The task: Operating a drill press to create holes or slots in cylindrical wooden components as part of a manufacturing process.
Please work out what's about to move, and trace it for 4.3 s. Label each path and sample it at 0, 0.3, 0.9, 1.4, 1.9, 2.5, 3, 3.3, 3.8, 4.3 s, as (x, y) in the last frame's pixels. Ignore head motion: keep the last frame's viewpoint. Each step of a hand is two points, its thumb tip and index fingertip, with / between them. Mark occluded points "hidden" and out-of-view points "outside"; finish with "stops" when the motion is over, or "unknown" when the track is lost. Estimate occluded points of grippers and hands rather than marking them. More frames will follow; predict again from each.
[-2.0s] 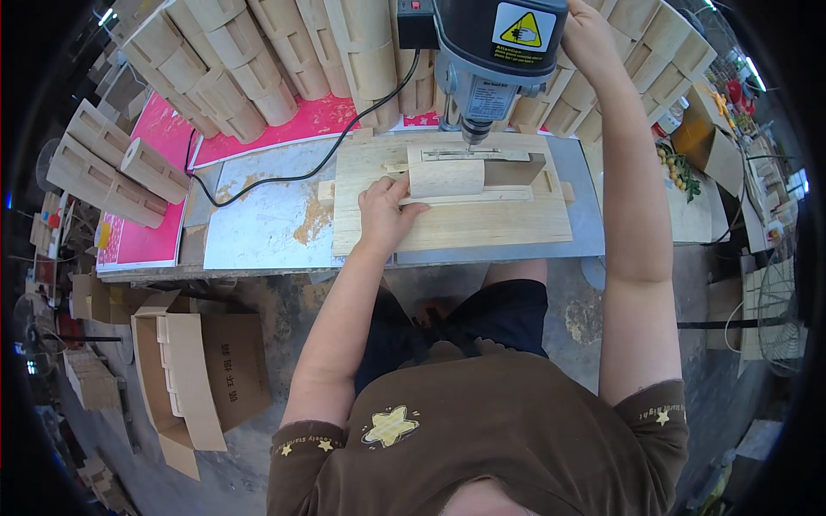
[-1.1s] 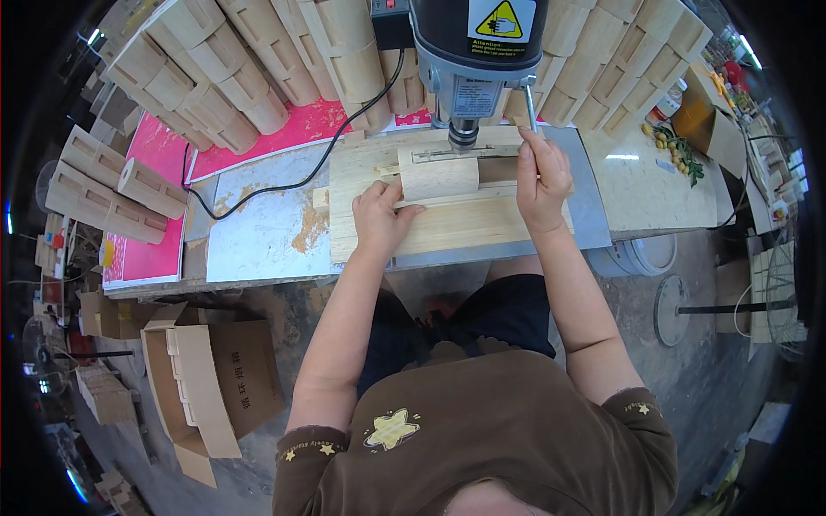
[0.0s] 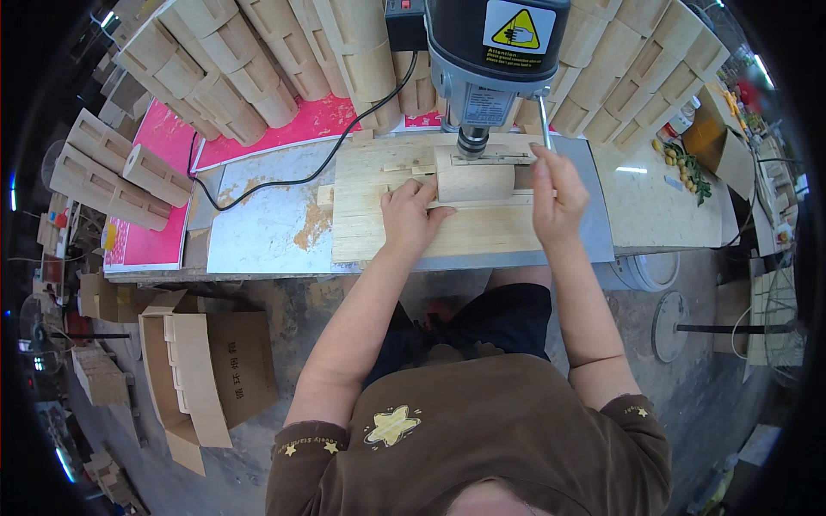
slotted wooden cylinder: (474, 174) (472, 174) (472, 174) (400, 224) (394, 249) (410, 236) (474, 229) (479, 208) (451, 172) (447, 172)
wooden jig with metal guide: (524, 178) (521, 178) (524, 178) (493, 224) (478, 248) (488, 237) (509, 234) (527, 223) (503, 178) (501, 177)
drill press lever with red knob: (547, 142) (544, 141) (568, 14) (575, 15) stops
left hand: (446, 210)/(439, 181) (445, 211)/(437, 181) (454, 205)/(439, 176) (383, 249)/(371, 232) (368, 227)/(368, 250) (386, 212)/(384, 236) (455, 275)/(434, 236) (450, 245)/(439, 209) (425, 213)/(413, 178) (426, 212)/(411, 181)
right hand: (538, 161)/(533, 149) (537, 158)/(535, 145) (555, 37)/(546, 39) (530, 213)/(526, 194) (514, 235)/(512, 213) (519, 228)/(521, 207) (524, 238)/(529, 187) (544, 233)/(566, 172) (526, 208)/(556, 158) (525, 204)/(556, 155)

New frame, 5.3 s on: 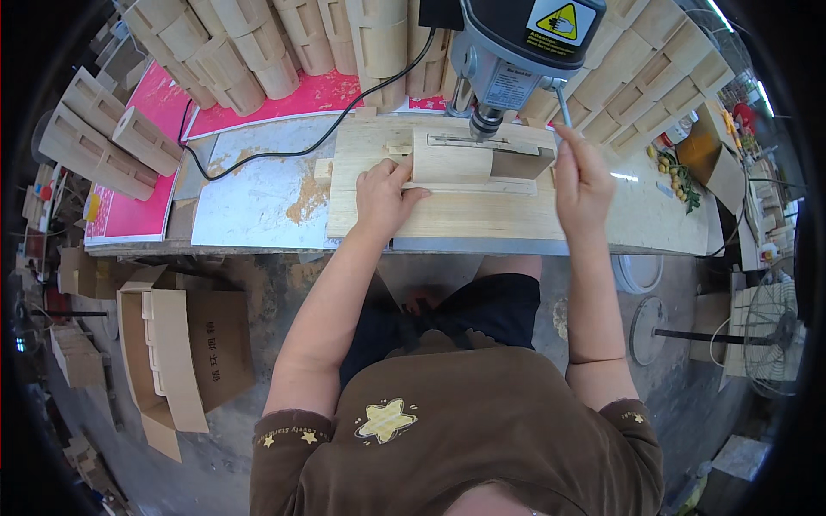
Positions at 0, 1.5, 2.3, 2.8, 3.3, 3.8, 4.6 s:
slotted wooden cylinder: (452, 156) (479, 157) (486, 150) (404, 219) (393, 229) (434, 215) (467, 157)
wooden jig with metal guide: (505, 165) (525, 166) (536, 162) (479, 219) (477, 231) (485, 223) (513, 170)
drill press lever with red knob: (568, 121) (556, 120) hidden hidden hidden hidden (603, 17)
left hand: (424, 192)/(417, 157) (450, 190)/(443, 157) (468, 183)/(452, 155) (375, 255)/(362, 231) (367, 205)/(363, 228) (411, 215)/(404, 218) (439, 201)/(426, 158)
right hand: (563, 143)/(559, 126) (544, 149)/(548, 123) (584, 56)/(577, 46) (526, 213)/(528, 190) (522, 223)/(527, 203) (520, 219)/(525, 200) (514, 175)/(530, 127)

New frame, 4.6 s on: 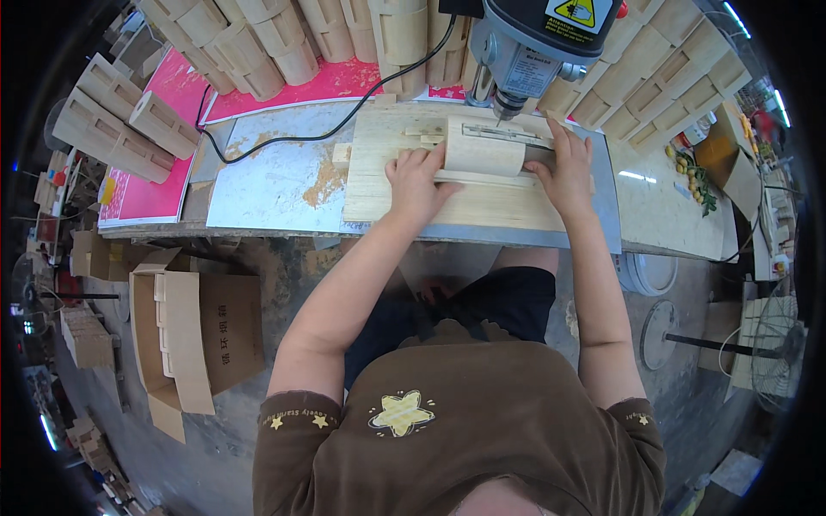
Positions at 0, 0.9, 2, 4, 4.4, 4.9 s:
slotted wooden cylinder: (485, 147) (473, 144) (505, 148) (332, 171) (263, 183) (205, 153)
wooden jig with metal guide: (530, 161) (525, 158) (554, 162) (491, 205) (498, 202) (506, 210)
drill press lever with red knob: (621, 12) (620, 57) (621, 18) hidden hidden hidden
left hand: (456, 190)/(444, 147) (442, 185)/(437, 142) (473, 184)/(467, 142) (316, 196)/(300, 163) (273, 199)/(241, 177) (222, 168)/(192, 164)
right hand: (532, 167)/(548, 118) (613, 34)/(618, 31) outside (543, 212)/(543, 190) (545, 210)/(544, 189) (551, 220)/(551, 200)

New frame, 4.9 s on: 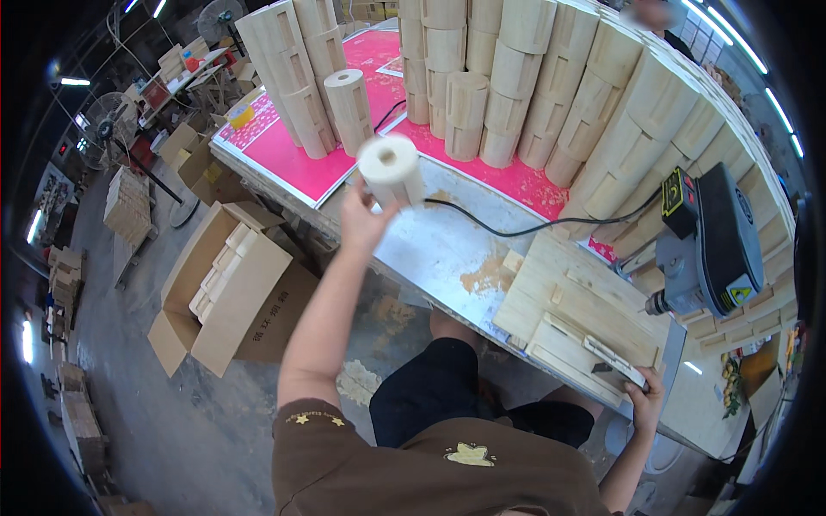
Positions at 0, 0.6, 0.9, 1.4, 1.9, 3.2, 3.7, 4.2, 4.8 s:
slotted wooden cylinder: (392, 174) (334, 63) stops
slotted wooden cylinder: (527, 25) (527, 25) (527, 25) (527, 25) (521, 14) (550, 333) (585, 341) (607, 311) (597, 305)
wooden jig with metal guide: (598, 365) (594, 374) (593, 378) (592, 373) (587, 369) (599, 355) (614, 360) (634, 336) (627, 330)
left hand: (403, 200)/(372, 173) (343, 68)/(314, 64) (359, 73)/(316, 62) (501, 96)/(449, 62) (541, 34)/outside (565, 322)/(566, 309) (568, 281)/(566, 276) (575, 336)/(581, 292) (564, 321)/(572, 298)
right hand: (625, 387)/(633, 372) (621, 398)/(631, 386) (621, 399)/(631, 387) (618, 394)/(628, 384) (612, 392)/(623, 379) (631, 362)/(636, 345) (626, 364)/(636, 348) (640, 337)/(653, 324) (700, 303)/(720, 281)

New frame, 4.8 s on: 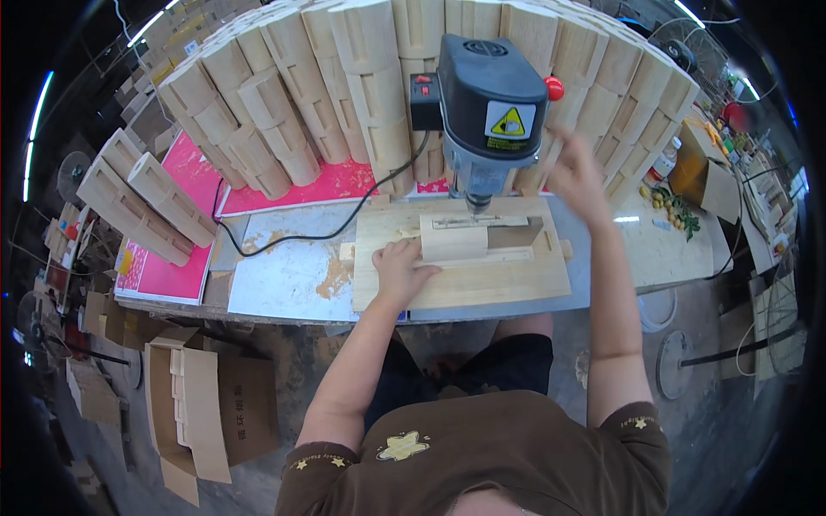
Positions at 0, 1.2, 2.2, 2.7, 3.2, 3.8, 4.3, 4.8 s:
slotted wooden cylinder: (454, 237) (448, 236) (474, 235) (472, 234) (470, 236) (384, 271) (416, 278) (470, 265)
wooden jig with metal guide: (501, 239) (497, 237) (519, 237) (514, 237) (517, 236) (488, 267) (486, 270) (512, 268)
drill press lever with red knob: (552, 89) (532, 190) (545, 183) (535, 201) (537, 92) (543, 89) hidden hidden
left hand: (434, 270)/(425, 247) (431, 270)/(423, 253) (454, 266)/(445, 250) (451, 268)/(442, 239) (458, 264)/(447, 241) (371, 282)/(365, 277) (393, 259)/(390, 279) (448, 281)/(433, 271)
right hand: (540, 166)/(552, 132) (525, 215)/(524, 196) (545, 196)/(542, 197) (531, 213)/(530, 208) (535, 86)/(536, 93) (518, 262)/(518, 241) (511, 262)/(511, 242) (512, 265)/(511, 243)

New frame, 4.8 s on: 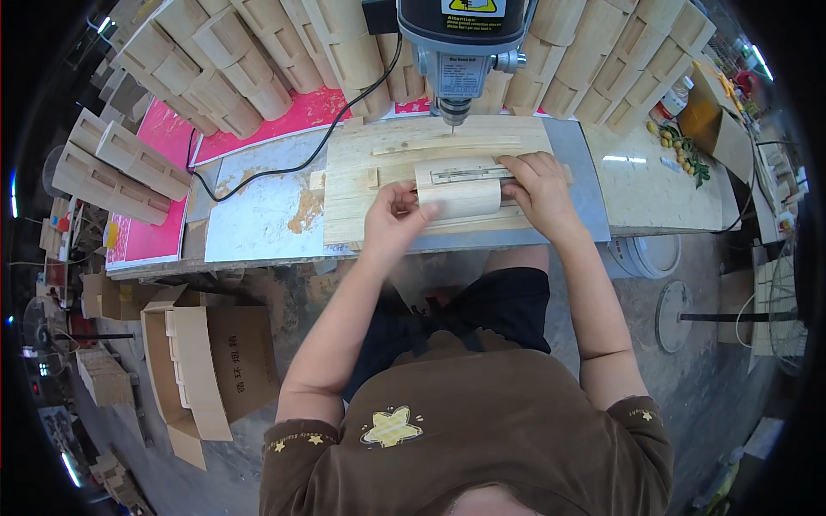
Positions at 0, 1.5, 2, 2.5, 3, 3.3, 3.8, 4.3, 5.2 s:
slotted wooden cylinder: (458, 188) (438, 158) (437, 157) (447, 157) (465, 157) (465, 156) (463, 156) (467, 154) (390, 220)
wooden jig with metal guide: (506, 192) (492, 159) (490, 159) (502, 159) (517, 159) (516, 160) (517, 159) (520, 159) (464, 212)
drill press lever with red knob: hidden (563, 54) (536, 113) (549, 32) (550, 74) (539, 116) (559, 72) outside hidden
left hand: (432, 205)/(417, 195) (420, 197)/(406, 161) (419, 195)/(405, 161) (428, 195)/(411, 161) (442, 193)/(429, 158) (443, 193)/(431, 157) (442, 193)/(428, 162) (447, 186)/(430, 161) (360, 200)/(364, 219)
right hand: (506, 189)/(505, 163) (562, 28)/(567, 29) (526, 133)/(525, 117) outside/(549, 1) (557, 65)/(553, 68) (528, 135)/(526, 125) (562, 58)/(554, 54) (526, 114)/(518, 93) (506, 191)/(501, 176)

